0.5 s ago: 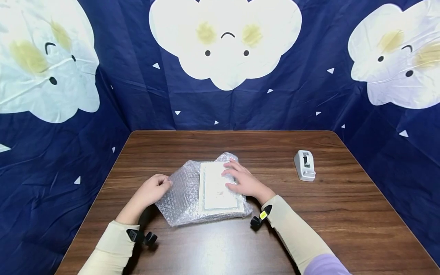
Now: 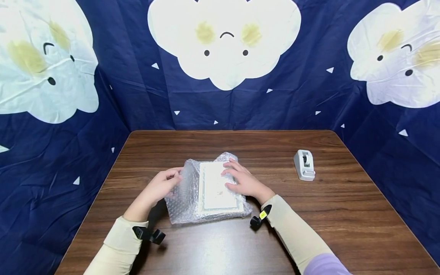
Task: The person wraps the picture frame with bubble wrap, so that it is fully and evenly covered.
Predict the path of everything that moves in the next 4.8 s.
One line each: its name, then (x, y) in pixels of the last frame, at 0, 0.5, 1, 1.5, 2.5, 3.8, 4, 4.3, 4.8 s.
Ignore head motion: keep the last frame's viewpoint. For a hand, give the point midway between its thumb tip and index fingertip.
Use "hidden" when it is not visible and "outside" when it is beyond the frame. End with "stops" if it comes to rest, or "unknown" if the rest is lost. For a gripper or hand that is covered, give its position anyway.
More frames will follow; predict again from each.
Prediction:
bubble wrap sheet: (208, 191) (215, 189) (220, 189) stops
left hand: (172, 181) (190, 179) (211, 185) (216, 191) stops
right hand: (218, 180) (218, 180) (218, 180) (219, 180) (218, 181) (297, 155) (307, 161) (305, 165) (303, 169)

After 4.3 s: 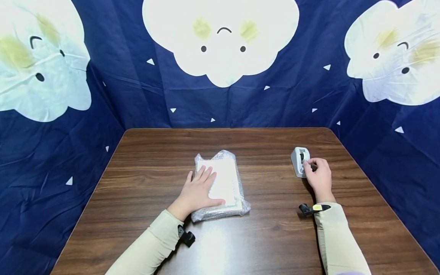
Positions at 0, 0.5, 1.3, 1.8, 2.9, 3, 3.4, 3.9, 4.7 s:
piece of clear tape: hidden hidden (304, 164) (306, 170) (301, 173) (282, 170) (241, 174) (225, 181) hidden
right hand: (303, 163) (300, 167) (303, 166) (304, 170) (292, 177) (280, 176) (241, 179) (220, 185) unknown

